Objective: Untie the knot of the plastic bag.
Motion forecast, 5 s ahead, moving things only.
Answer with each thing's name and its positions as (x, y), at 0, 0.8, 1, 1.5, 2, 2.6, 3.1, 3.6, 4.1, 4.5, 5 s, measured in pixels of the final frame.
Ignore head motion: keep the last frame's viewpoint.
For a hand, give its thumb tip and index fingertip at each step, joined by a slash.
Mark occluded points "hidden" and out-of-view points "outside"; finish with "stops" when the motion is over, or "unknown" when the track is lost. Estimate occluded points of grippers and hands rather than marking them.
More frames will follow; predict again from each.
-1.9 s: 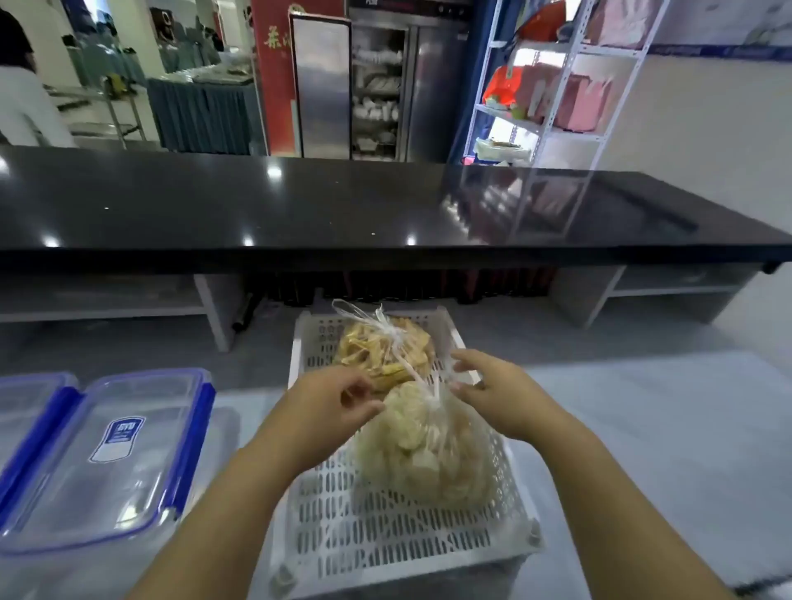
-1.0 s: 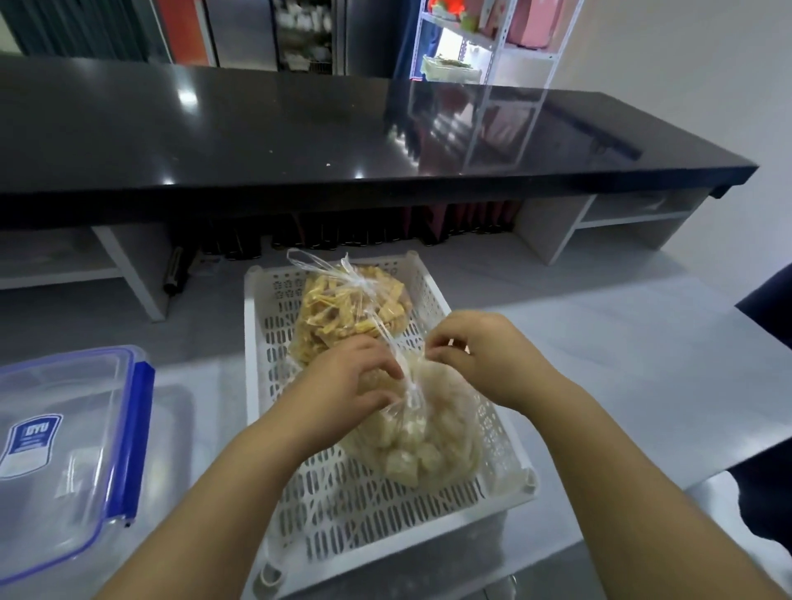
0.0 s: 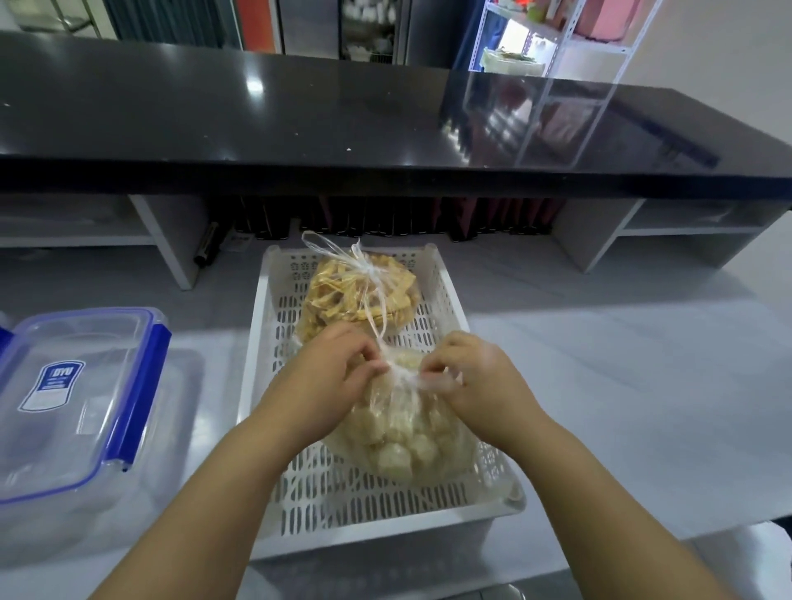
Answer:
clear plastic bag of pale round food pieces: (401, 427) (394, 389) (391, 397) (396, 412) stops
clear plastic bag of yellow food strips: (359, 294) (359, 294) (359, 294) (359, 294) (359, 294) (375, 316) (372, 318) (378, 309) (366, 304) (366, 318) (365, 307)
left hand: (388, 358)/(384, 369) (352, 331)/(349, 341) (316, 311)/(327, 340) (328, 356)/(309, 348) (322, 253)/(314, 256) (323, 282)/(342, 278) (357, 291)/(358, 279) (360, 287)/(356, 290) (348, 275)/(345, 283) (341, 274)/(340, 275) (335, 251)/(332, 254)
right hand: (419, 375)/(418, 380) (457, 324)/(458, 338) (452, 316)/(454, 340) (461, 346)/(463, 347) (392, 242)/(395, 240) (358, 276)/(360, 276) (358, 274)/(360, 278) (424, 227)/(431, 202) (382, 282)/(372, 279) (393, 277)/(395, 273) (420, 255)/(424, 261)

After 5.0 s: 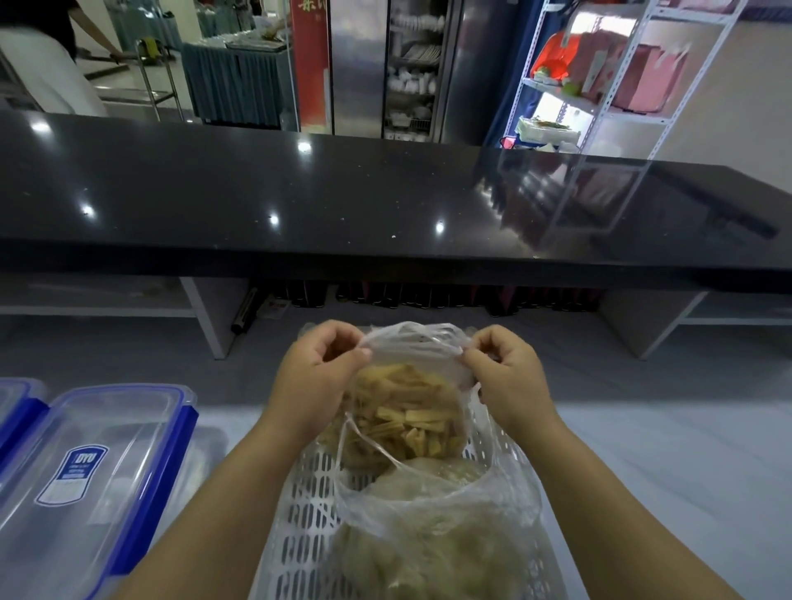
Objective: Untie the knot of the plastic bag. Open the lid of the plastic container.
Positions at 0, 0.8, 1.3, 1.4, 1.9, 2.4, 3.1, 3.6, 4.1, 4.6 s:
clear plastic container with blue clips: (84, 510) (84, 510) (84, 510) (84, 510) (84, 510) (78, 518) (60, 542) (89, 542) (42, 573) (45, 571)
clear lid with blue rim and label: (72, 479) (72, 479) (72, 479) (72, 479) (72, 479) (77, 482) (75, 495) (108, 492) (81, 517) (67, 515)
left hand: (374, 348)/(370, 354) (326, 348)/(333, 356) (299, 412)/(296, 429) (280, 440)/(275, 458) (51, 535)/(45, 546) outside/(1, 423) outside outside outside outside
right hand: (463, 351)/(468, 361) (492, 357)/(492, 370) (506, 350)/(515, 346) (459, 379)/(465, 362) (184, 502)/(214, 443) (106, 469)/(152, 415) (110, 477)/(145, 463) (189, 482)/(155, 518) (82, 515)/(101, 527) (50, 503)/(78, 519)

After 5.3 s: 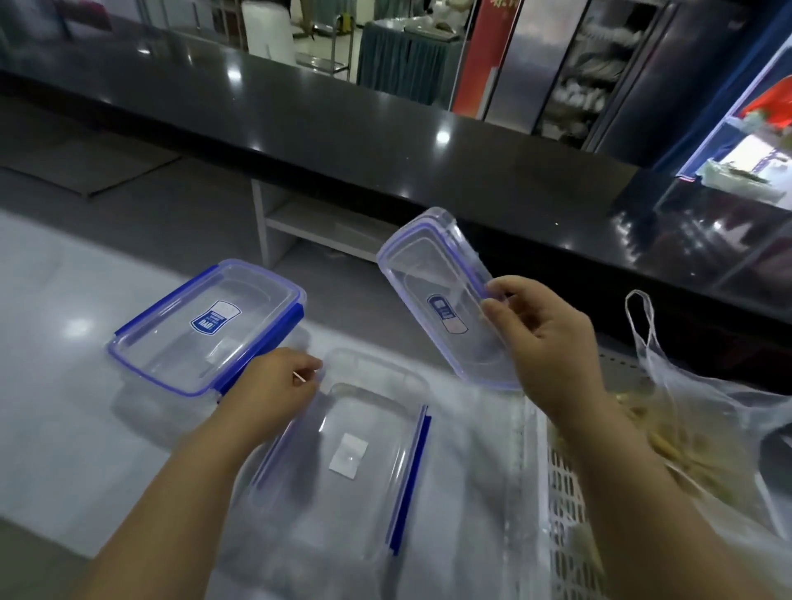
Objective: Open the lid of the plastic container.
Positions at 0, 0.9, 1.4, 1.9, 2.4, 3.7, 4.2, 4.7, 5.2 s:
clear lid with blue rim and label: (448, 307) (391, 348) (406, 348) stops
clear plastic container with blue clips: (217, 349) (217, 349) (246, 367) (219, 382) (218, 388) (206, 390) (179, 403) (186, 401) (192, 383)
clear lid with blue rim and label: (213, 322) (213, 322) (246, 339) (217, 354) (215, 357) (290, 298) (232, 274) (266, 301) (241, 292)
left hand: (319, 373)/(323, 357) (280, 347)/(282, 350) (175, 289)/(184, 284) (131, 292)/(137, 298) (106, 304)/(117, 321) (127, 309)/(159, 273) (113, 303)/(120, 305) (119, 302)/(114, 310) (118, 275)/(125, 276)
right hand: (486, 302)/(480, 293) (390, 327)/(391, 316) (270, 313)/(306, 313) (234, 333)/(228, 343) (253, 362)/(231, 377) (304, 282)/(303, 268) (223, 282)/(222, 270) (289, 340)/(271, 331) (271, 310)/(280, 299)

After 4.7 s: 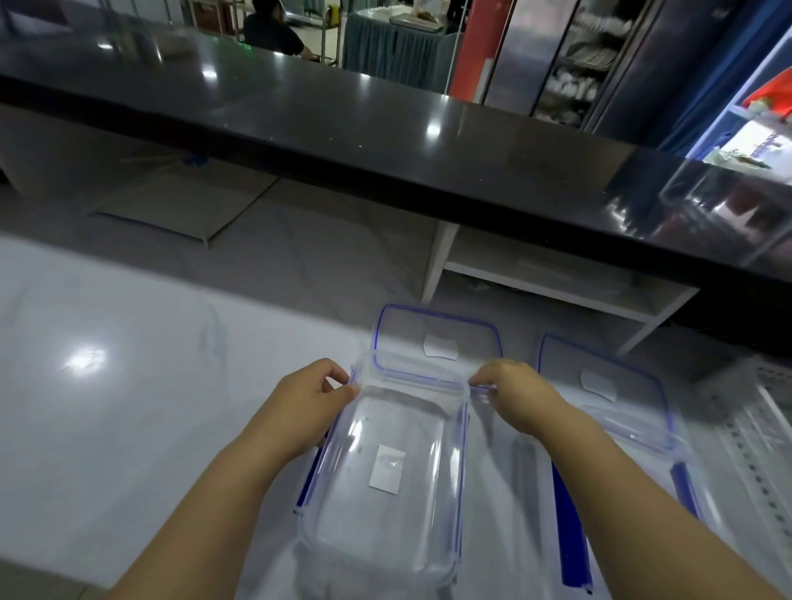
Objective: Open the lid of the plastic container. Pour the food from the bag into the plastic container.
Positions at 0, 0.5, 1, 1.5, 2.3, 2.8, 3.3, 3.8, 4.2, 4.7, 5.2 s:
clear plastic bag of pale round food pieces: hidden hidden outside outside outside outside outside (748, 575) (725, 566) (718, 567) (702, 572)
clear lid with blue rim and label: (439, 348) (418, 343) stops
left hand: (355, 381)/(350, 390) (385, 358)/(373, 354) (703, 466)/(674, 447) outside outside outside outside (708, 465)/(720, 457) (699, 518)/(676, 475) (688, 486)/(714, 508) (705, 505)/(688, 508)
right hand: (501, 395)/(466, 384) (524, 375)/(513, 358) outside outside outside outside outside (773, 468)/(769, 489) (784, 541)/(739, 474) (731, 478)/(730, 515) (706, 471)/(693, 480)

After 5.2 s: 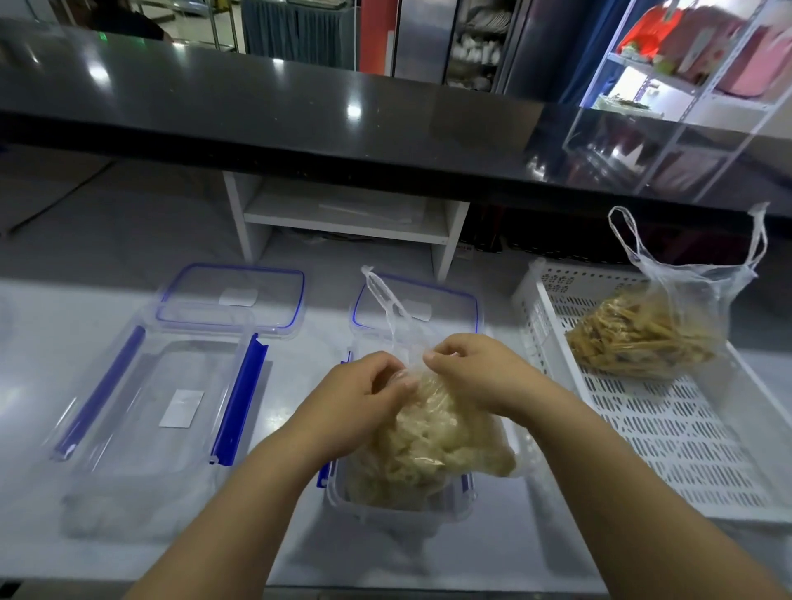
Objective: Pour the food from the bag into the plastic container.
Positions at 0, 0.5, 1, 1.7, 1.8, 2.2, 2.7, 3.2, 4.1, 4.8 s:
clear plastic bag of pale round food pieces: (423, 435) (426, 441) (413, 437) (412, 431) (409, 424) (404, 412) (412, 410) (415, 420) stops
left hand: (414, 377)/(411, 384) (430, 453)/(422, 375) (424, 445)/(429, 378) (420, 441)/(420, 382) (414, 426)/(416, 374) (408, 389)/(389, 356) (403, 455)/(393, 361) (426, 485)/(404, 370) (389, 459)/(398, 398) (395, 449)/(400, 382)
right hand: (424, 349)/(427, 362) (452, 506)/(429, 376) (442, 425)/(419, 367) (428, 371)/(421, 380) (429, 368)/(434, 387) (427, 360)/(428, 344) (431, 417)/(429, 363) (432, 457)/(407, 358) (426, 454)/(423, 406) (426, 449)/(425, 395)

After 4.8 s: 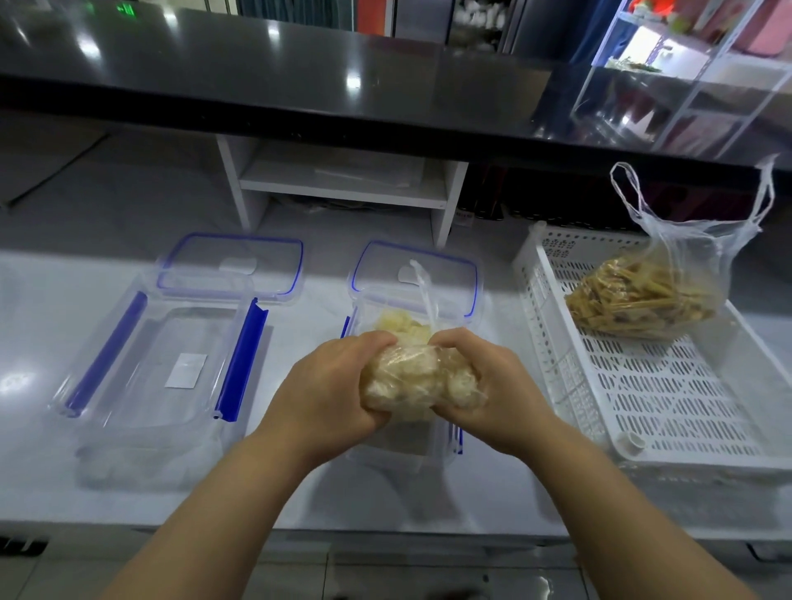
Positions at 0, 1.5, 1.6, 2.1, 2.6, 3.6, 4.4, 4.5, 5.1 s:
clear plastic bag of pale round food pieces: (415, 371) (410, 349) (408, 348) (407, 357) (408, 319) (402, 356) (408, 323) (405, 327) (401, 343)
left hand: (392, 400)/(397, 338) (385, 354)/(395, 313) (389, 355)/(395, 309) (386, 383)/(402, 336) (403, 318)/(402, 279) (401, 367)/(409, 305) (420, 306)/(407, 247) (415, 315)/(402, 260) (396, 347)/(373, 286)
right hand: (423, 400)/(422, 348) (419, 364)/(423, 317) (417, 361)/(421, 312) (418, 388)/(396, 311) (414, 300)/(418, 265) (397, 364)/(393, 314) (421, 290)/(425, 255) (420, 300)/(424, 267) (438, 297)/(428, 290)

